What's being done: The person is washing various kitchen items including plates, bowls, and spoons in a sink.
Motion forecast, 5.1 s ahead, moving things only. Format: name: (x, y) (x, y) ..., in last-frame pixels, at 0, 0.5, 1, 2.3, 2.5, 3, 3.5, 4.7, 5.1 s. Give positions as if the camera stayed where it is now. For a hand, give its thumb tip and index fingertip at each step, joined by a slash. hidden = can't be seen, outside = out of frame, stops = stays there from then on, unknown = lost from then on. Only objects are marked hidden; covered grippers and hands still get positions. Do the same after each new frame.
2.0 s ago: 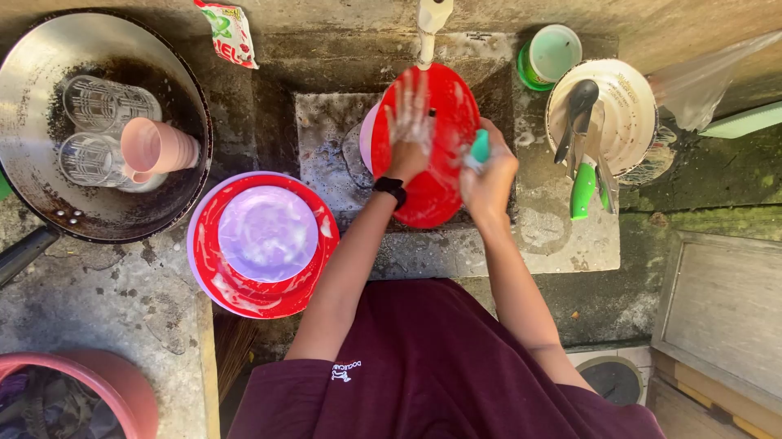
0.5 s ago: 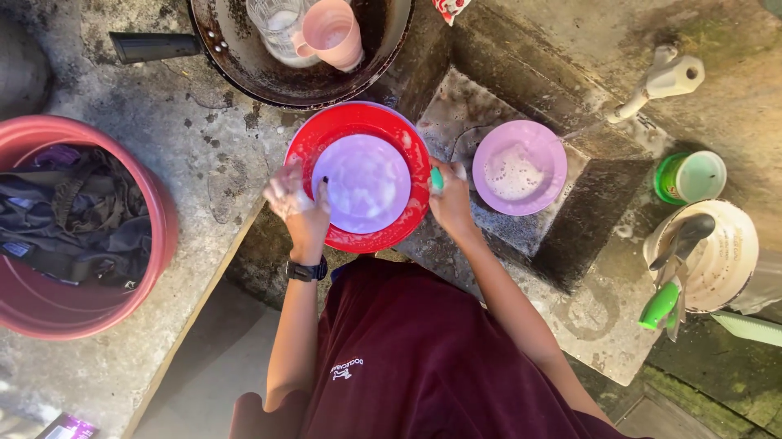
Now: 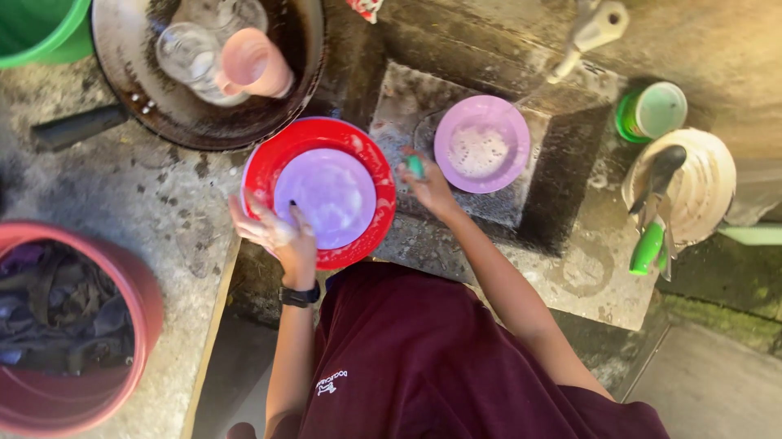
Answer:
purple plastic bowl: (481, 144) (481, 144) (481, 144) (492, 155) (495, 169) (511, 173) (508, 175) (506, 184) (497, 200)
green sponge: (415, 167) (480, 168) (618, 107) (533, 140) (484, 142) (498, 132) (539, 120) (492, 126) (479, 133)
left hand: (294, 205)/(240, 192) (456, 165)/(440, 150) (504, 123)/(502, 108) (468, 144)/(469, 118) (464, 171)/(478, 143) (468, 195)/(473, 144) (472, 197)/(472, 141) (460, 193)/(472, 167) (455, 194)/(459, 191)
right hand: (399, 171)/(403, 152) (479, 162)/(486, 138) (620, 120)/(640, 88) (538, 145)/(541, 133) (496, 162)/(488, 138) (498, 153)/(504, 132) (542, 129)/(518, 91) (471, 140)/(469, 128) (477, 141)/(473, 136)

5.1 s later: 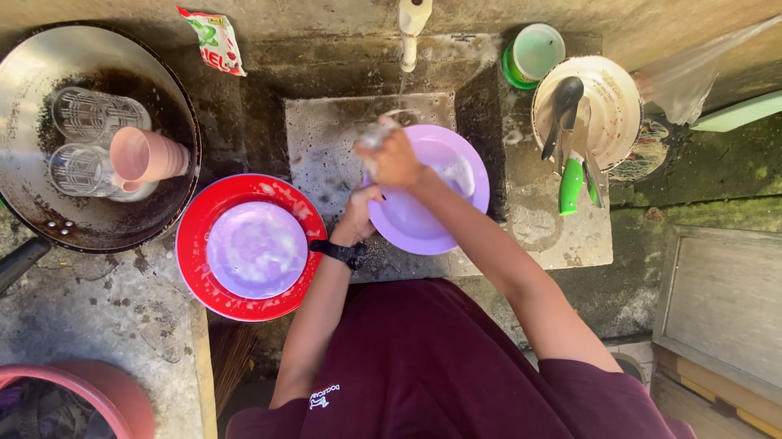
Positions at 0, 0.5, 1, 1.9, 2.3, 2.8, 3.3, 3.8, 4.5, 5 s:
purple plastic bowl: (428, 189) (396, 134) (387, 123) (384, 119) (407, 131) (380, 120) (372, 134) (408, 142) (402, 138) (418, 127)
green sponge: (373, 140) (405, 85) (404, 141) (360, 162) (380, 123) (392, 151) (461, 99) (536, 42) (488, 40) (447, 91)
left hand: (384, 200)/(390, 195) (358, 133)/(364, 124) (339, 128)/(350, 116) (339, 140)/(345, 137) (362, 144)/(370, 134) (367, 156)/(353, 142) (339, 139)/(342, 134) (377, 129)/(363, 104) (442, 179)/(433, 135) (411, 140)/(407, 142)
right hand: (375, 148)/(369, 145) (423, 78)/(412, 59) (409, 146)/(405, 130) (368, 162)/(364, 152) (366, 148)/(372, 132) (389, 180)/(381, 156) (400, 174)/(393, 170) (539, 48)/(561, 24) (492, 49)/(495, 32) (444, 69)/(444, 84)

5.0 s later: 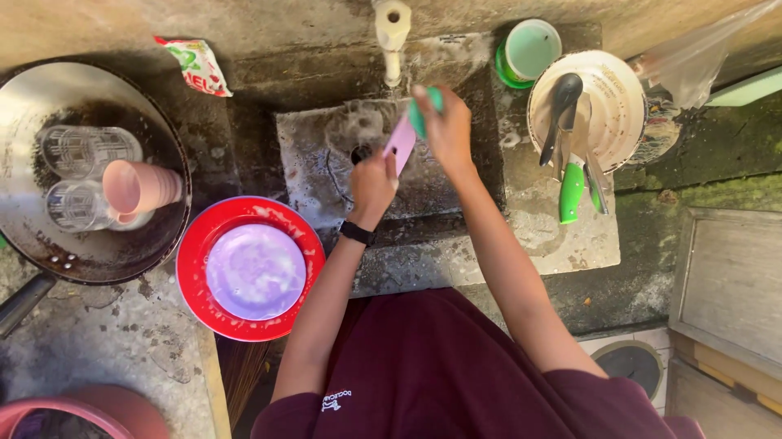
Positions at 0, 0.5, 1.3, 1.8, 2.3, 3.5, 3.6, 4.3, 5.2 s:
purple plastic bowl: (401, 144) (397, 183) (368, 165) (378, 162) (385, 147) (411, 163) (407, 162) (400, 164) (386, 172)
green sponge: (424, 111) (399, 122) (402, 105) (365, 162) (374, 149) (365, 185) (370, 180) (357, 178) (421, 122)
white tap handle: (392, 19) (392, 19) (392, 19) (392, 19) (417, 28) (391, 39) stops
left hand: (394, 159)/(389, 160) (373, 191)/(377, 204) (354, 179)/(353, 167) (333, 158)/(356, 172) (342, 147)/(365, 156) (367, 188)/(368, 200) (370, 192)/(371, 198) (389, 199)/(372, 183) (378, 209)/(360, 182)
right hand: (418, 89)/(421, 103) (405, 134)/(405, 123) (407, 97)/(405, 90) (379, 114)/(381, 97) (380, 53)/(405, 37) (386, 173)/(371, 130) (380, 180)/(362, 141) (368, 167)/(354, 160) (418, 121)/(412, 122)

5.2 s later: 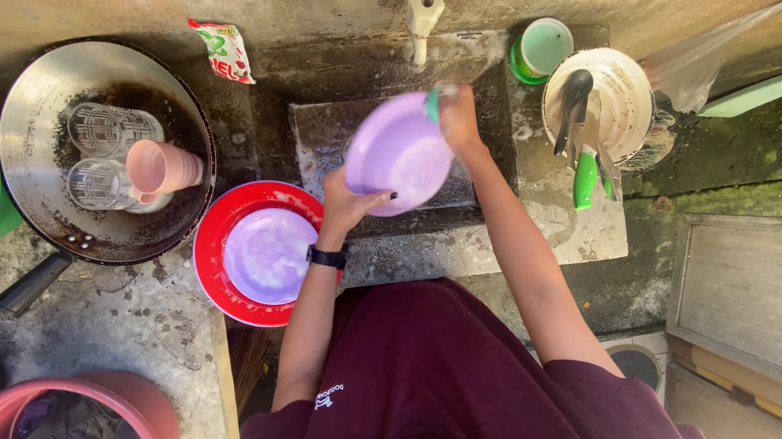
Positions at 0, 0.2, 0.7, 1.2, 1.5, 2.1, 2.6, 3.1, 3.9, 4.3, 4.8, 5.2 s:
purple plastic bowl: (400, 154) (408, 156) (399, 152) (396, 149) (410, 164) (385, 154) (384, 150) (377, 138) (378, 134) (385, 156) (413, 155) (385, 162)
green sponge: (434, 106) (386, 139) (427, 106) (435, 109) (426, 110) (404, 113) (414, 104) (391, 197) (410, 139) (420, 108) (386, 172) (429, 127)
left hand: (392, 188)/(375, 162) (401, 190)/(391, 166) (403, 187)/(386, 166) (397, 194)/(379, 170) (403, 190)/(391, 161) (391, 182)/(374, 159) (377, 182)/(365, 165) (313, 160)/(329, 146) (304, 156)/(319, 137) (316, 168)/(328, 152) (355, 167)/(370, 163) (370, 190)/(363, 187)
right hand: (431, 106)/(425, 106) (392, 139)/(380, 128) (431, 99)/(416, 82) (445, 93)/(425, 98) (406, 126)/(397, 119) (411, 98)/(406, 63) (425, 102)/(412, 65) (392, 191)/(372, 179) (395, 199)/(366, 206) (432, 121)/(402, 86) (357, 207)/(355, 198) (431, 121)/(422, 114)

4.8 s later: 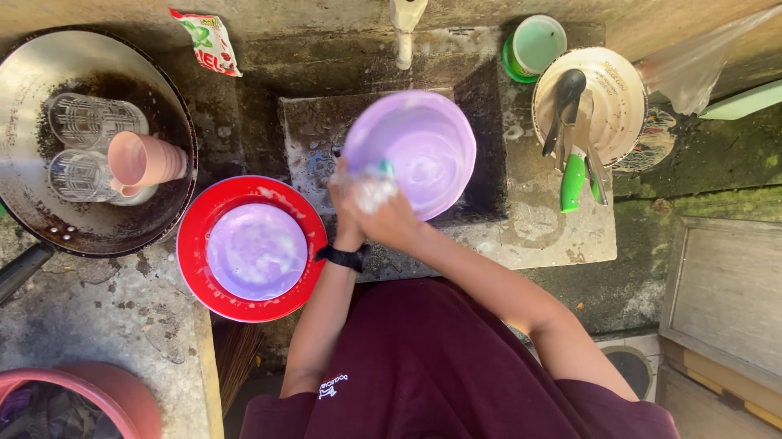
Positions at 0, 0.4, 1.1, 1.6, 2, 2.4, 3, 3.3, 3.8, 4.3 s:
purple plastic bowl: (409, 155) (381, 162) (261, 257) (256, 248) stops
green sponge: (381, 172) (425, 127) (299, 217) (369, 183) (619, 112) (614, 135) (448, 152) (436, 144) (411, 86) (399, 92)
cream enamel bowl with utensils: (590, 107) (590, 107) (590, 107) (590, 107) (590, 107) (595, 100) (420, 122) (404, 119) (405, 107) (405, 107)
black serving spoon: (565, 104) (565, 104) (565, 104) (565, 104) (565, 104) (568, 98) (401, 123) (386, 119) (372, 144) (381, 127)
white tap handle: (408, 7) (408, 7) (408, 7) (408, 7) (408, 7) (408, 7) (408, 7) (408, 7) outside outside
left hand: (351, 166)/(366, 162) (365, 190)/(358, 186) (263, 312)/(267, 299) (307, 238)/(316, 215) (530, 124)/(529, 103) (544, 122)/(536, 113) (379, 141)/(370, 140) (364, 139)/(358, 129) (437, 1)/outside (381, 110)/(377, 100)
right hand: (352, 206)/(350, 198) (427, 120)/(418, 113) (291, 229)/(270, 210) (355, 157)/(352, 163) (623, 99)/(642, 94) (612, 136)/(627, 131) (450, 152)/(460, 146) (438, 145)/(449, 136) (403, 76)/(420, 40) (389, 52)/(398, 77)

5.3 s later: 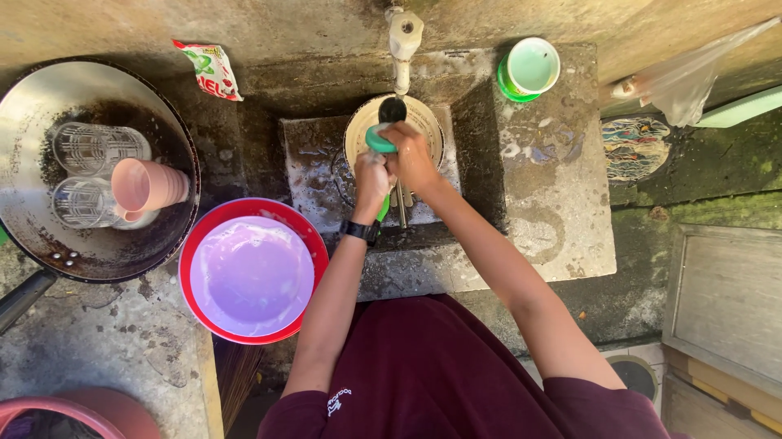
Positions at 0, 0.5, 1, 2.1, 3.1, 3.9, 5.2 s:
green sponge: (381, 139) (443, 110) (429, 118) (417, 132) (401, 139) (391, 156) (316, 246)
black serving spoon: (391, 122) (399, 138) (416, 161) (410, 186) (407, 178) (389, 139) (266, 261)
left hand: (378, 160)/(388, 169) (390, 155)/(395, 164) (395, 196)/(408, 177) (396, 201)/(405, 182) (420, 204)/(413, 205) (407, 181)/(410, 177) (225, 248)/(215, 248)
right hand: (392, 148)/(380, 131) (444, 93)/(445, 88) (421, 107)/(420, 108) (405, 119)/(413, 136) (389, 129)/(408, 138) (389, 146)/(381, 141) (292, 251)/(329, 250)

